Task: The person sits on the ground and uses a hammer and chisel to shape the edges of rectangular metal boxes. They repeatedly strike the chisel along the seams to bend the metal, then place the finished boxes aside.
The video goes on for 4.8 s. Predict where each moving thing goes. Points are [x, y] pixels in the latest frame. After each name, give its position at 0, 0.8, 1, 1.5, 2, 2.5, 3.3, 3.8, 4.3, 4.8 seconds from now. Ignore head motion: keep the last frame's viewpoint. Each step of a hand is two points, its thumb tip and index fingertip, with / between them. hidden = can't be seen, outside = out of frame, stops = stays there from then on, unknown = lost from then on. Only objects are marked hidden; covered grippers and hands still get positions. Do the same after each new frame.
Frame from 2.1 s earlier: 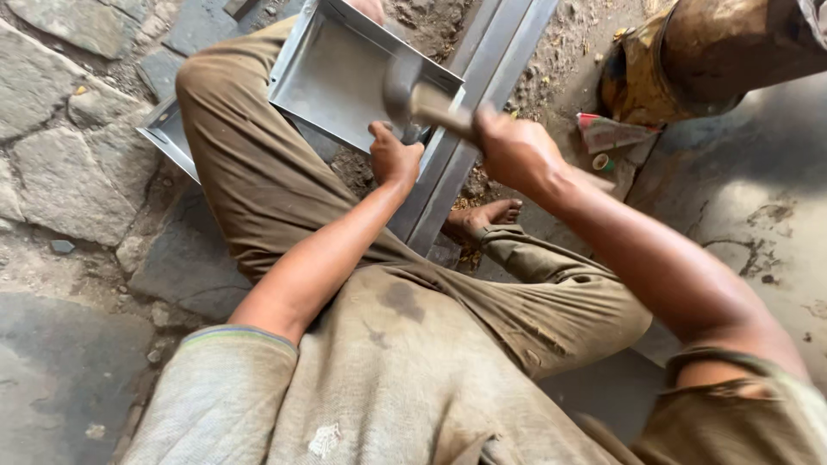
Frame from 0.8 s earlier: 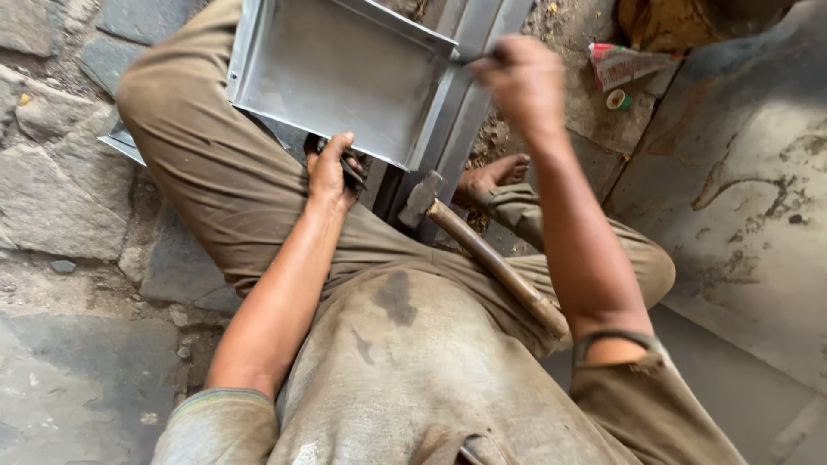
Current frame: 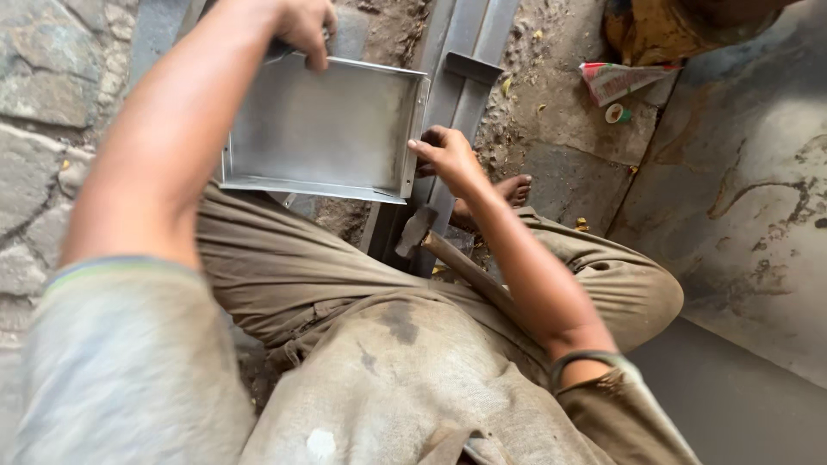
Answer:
wooden-handled hammer: [463, 267] [463, 267] [463, 267] [463, 267] [484, 252] [501, 189] [424, 115] [530, 61] [502, 83] [526, 99]
wide-bladed steel chisel: [278, 49] [410, 136] [416, 143] [420, 143] [421, 139] [410, 143] [414, 115] [407, 98] [402, 106] [399, 108]
rectangular sheet-metal box: [326, 132] [335, 118] [336, 116] [330, 116] [324, 112] stops
left hand: [315, 74]/[326, 45] [394, 141]/[397, 134] [394, 152]/[403, 148] [410, 149]/[406, 134] [411, 147]/[409, 129] [410, 154]/[367, 124] [415, 129]/[386, 106] [417, 107]/[387, 85] [413, 113]/[381, 89] [412, 118]/[384, 92]
right hand: [413, 142]/[414, 147] [432, 137]/[435, 140] [432, 134]/[437, 138] [438, 135]/[439, 134] [491, 261]/[498, 236] [516, 113]/[542, 53] [447, 118]/[429, 77] [519, 34]/[528, 9] [478, 81]/[486, 39] [490, 89]/[513, 130]

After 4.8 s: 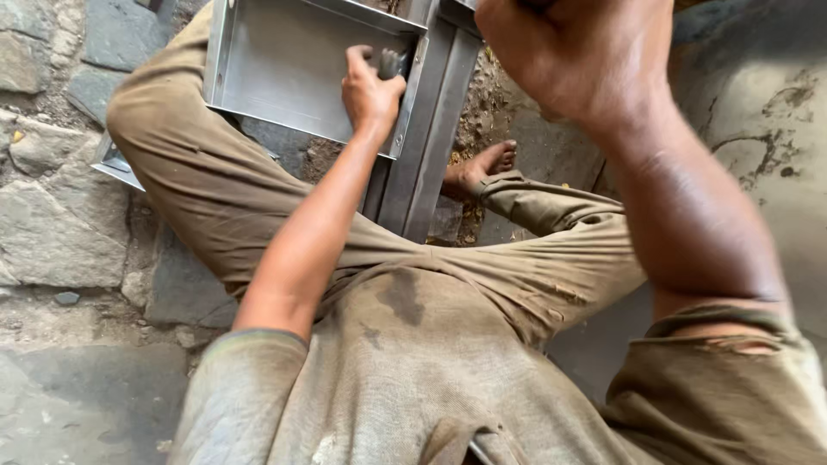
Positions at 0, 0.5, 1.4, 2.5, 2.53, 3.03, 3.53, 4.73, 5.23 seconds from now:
wooden-handled hammer: outside [591, 9] [459, 111] [466, 225] [466, 225] [484, 216] hidden [484, 224] [483, 205]
wide-bladed steel chisel: [389, 63] [385, 97] [387, 115] [312, 112] [317, 106] [390, 55] [390, 56] [341, 78] [390, 102]
small dark metal bar: [456, 13] [456, 13] [456, 13] [396, 104] [397, 93] hidden hidden [399, 118] hidden
left hand: [402, 74]/[373, 46] [391, 109]/[363, 83] [395, 127]/[359, 100] [309, 119]/[289, 103] [318, 111]/[298, 94] [403, 63]/[390, 65] [406, 64]/[394, 69] [342, 89]/[320, 64] [378, 105]/[376, 87]
right hand: outside/[534, 42] [546, 29]/outside [484, 152]/[488, 126] [403, 90]/[420, 88] [407, 83]/[423, 83] [453, 220]/[462, 198] unknown

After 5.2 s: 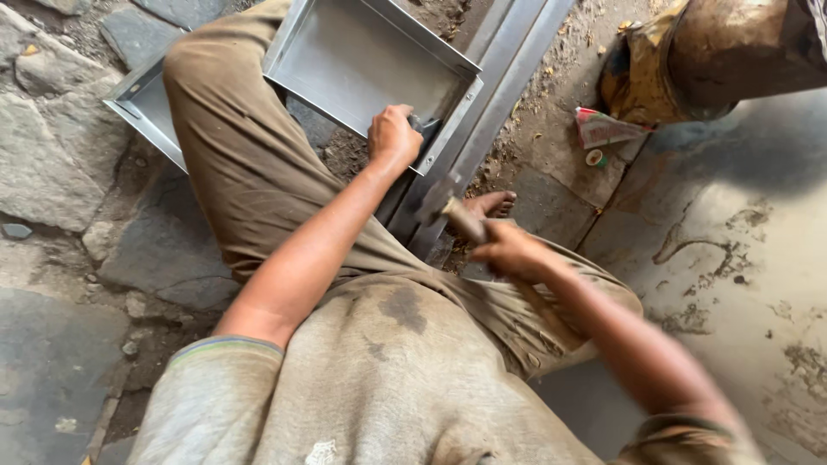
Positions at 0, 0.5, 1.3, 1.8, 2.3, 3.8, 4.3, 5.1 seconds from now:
wooden-handled hammer: [485, 243] [487, 204] [492, 128] [469, 262] [467, 261] [483, 254] [473, 256] [597, 236]
wide-bladed steel chisel: [420, 127] [408, 125] [411, 131] [336, 176] [332, 152] [105, 196] [191, 174] [235, 35]
rectangular sheet-metal box: [371, 71] [371, 71] [371, 71] [371, 71] [371, 69] outside [64, 179] [64, 179]
rectangular sheet-metal box: [147, 110] [147, 110] [147, 110] [147, 110] [147, 110] [147, 110] [182, 94] [606, 92]
left hand: [409, 126]/[411, 110] [413, 134]/[370, 105] [412, 144]/[382, 109] [340, 137]/[319, 142] [358, 135]/[350, 139] [49, 167]/[66, 166] [188, 140]/[174, 151] [348, 102]/[387, 70]

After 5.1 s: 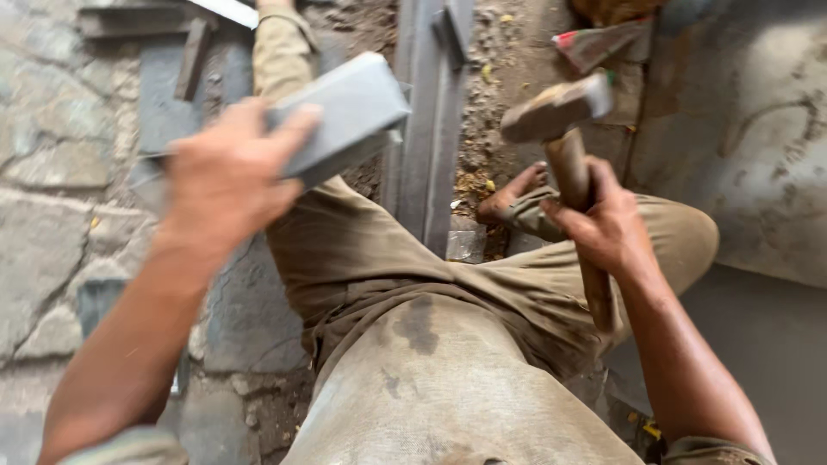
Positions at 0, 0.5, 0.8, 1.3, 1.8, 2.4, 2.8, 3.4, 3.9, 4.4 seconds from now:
wooden-handled hammer: [575, 187] [610, 159] [576, 159] [573, 153] [556, 169] [607, 215] [572, 207] [534, 190] [534, 148] [555, 140]
wide-bladed steel chisel: [155, 168] [309, 172] [304, 169] [305, 170] [303, 167] hidden hidden [433, 134] [426, 150] [424, 153]
rectangular sheet-metal box: [291, 142] [465, 187] [440, 184] [450, 169] [463, 165] [492, 150] [496, 192] [474, 196] [476, 190] [475, 187]
left hand: [283, 168]/[298, 126] [390, 201]/[431, 121] [384, 184]/[426, 118] [381, 178]/[426, 115] [381, 186]/[423, 116] [334, 131]/[327, 80] [437, 177]/[433, 174] [478, 166]/[483, 158] [476, 177]/[485, 172] [469, 185]/[477, 181]
right hand: [544, 210]/[568, 173] [556, 173]/[583, 130] [537, 139]/[550, 137] [529, 152]/[539, 143] [519, 180]/[539, 169] [567, 177]/[563, 163] [524, 193]/[544, 158] [511, 186]/[531, 168] [518, 161]/[527, 157] [539, 138]/[545, 138]

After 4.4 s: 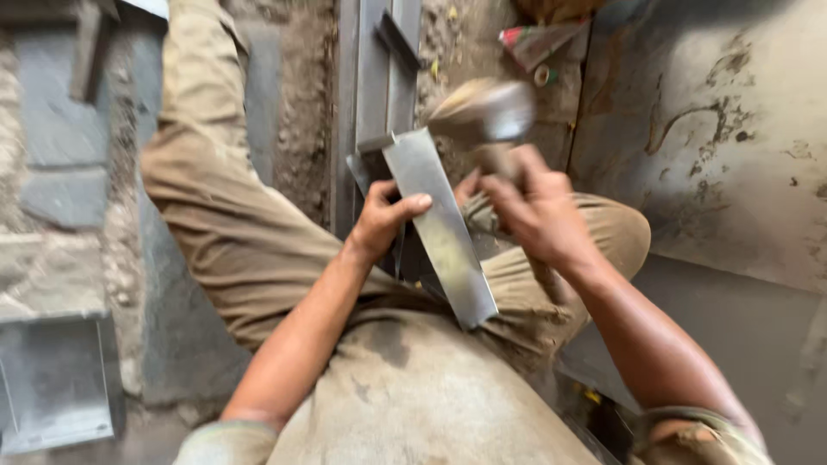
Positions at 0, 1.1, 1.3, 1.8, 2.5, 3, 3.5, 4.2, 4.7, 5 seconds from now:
wooden-handled hammer: [510, 187] [508, 211] [549, 184] [556, 111] [632, 189] [563, 184] [446, 265] [451, 257] stops
wide-bladed steel chisel: [373, 168] [374, 169] [393, 168] [437, 167] [327, 197] [183, 142] [152, 123] [276, 161] [298, 138] [345, 158]
rectangular sheet-metal box: [430, 230] [437, 224] [432, 224] [419, 155] [395, 149] [278, 112] [306, 117] [310, 114] [311, 124] [299, 125]
left hand: [423, 202]/[430, 195] [423, 200]/[428, 195] [417, 194]/[422, 184] [471, 119]/[459, 123] [354, 150]/[314, 128] [219, 102]/[201, 87] [230, 105]/[224, 88] [236, 128]/[226, 118] [294, 133]/[274, 123] [338, 159]/[326, 146]
right hand: [491, 164]/[497, 160] [496, 201]/[500, 206] [532, 169]/[527, 173] [538, 84]/[562, 93] [632, 163]/[624, 171] [553, 155]/[549, 156] [426, 250]/[425, 249] [371, 62]/[359, 49] [366, 52]/[386, 60] [377, 64]/[366, 56]

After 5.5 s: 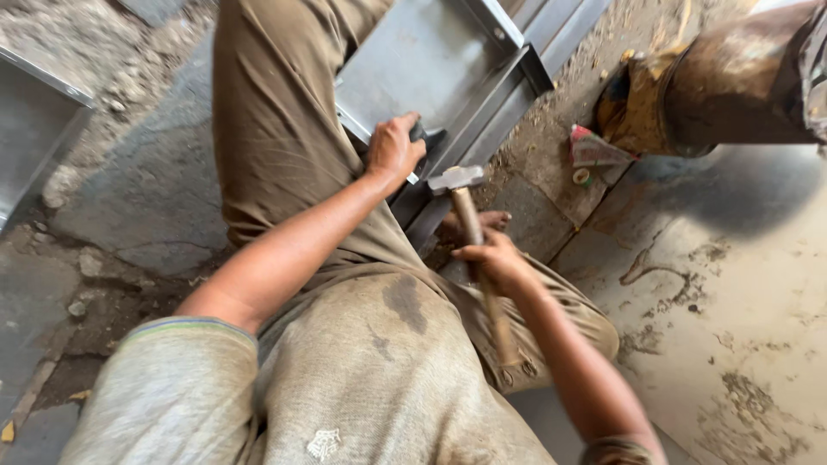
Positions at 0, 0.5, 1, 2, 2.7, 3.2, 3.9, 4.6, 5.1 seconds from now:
wooden-handled hammer: [477, 252] [673, 95] [775, 96] [559, 41] [622, 44] [490, 216] [454, 264] [454, 264] [725, 186]
wide-bladed steel chisel: [424, 136] [423, 130] [450, 94] [471, 56] [451, 95] [428, 103] [376, 76] [417, 138] [419, 133]
small dark metal bar: [535, 70] [535, 70] [535, 70] [535, 70] [535, 70] [535, 70] [530, 52] hidden hidden
left hand: [421, 139]/[419, 124] [425, 140]/[402, 110] [452, 106]/[432, 82] [481, 70]/[467, 57] [462, 100]/[444, 93] [441, 107]/[424, 106] [377, 76]/[359, 77] [415, 146]/[403, 134] [426, 145]/[408, 140]
right hand: [454, 253]/[461, 223] [618, 86]/[625, 63] [713, 64]/[712, 56] [570, 62]/[570, 42] [605, 92]/[625, 67] [473, 235]/[486, 219] [536, 53]/[541, 41] [462, 210]/[471, 189] [622, 193]/[652, 173]

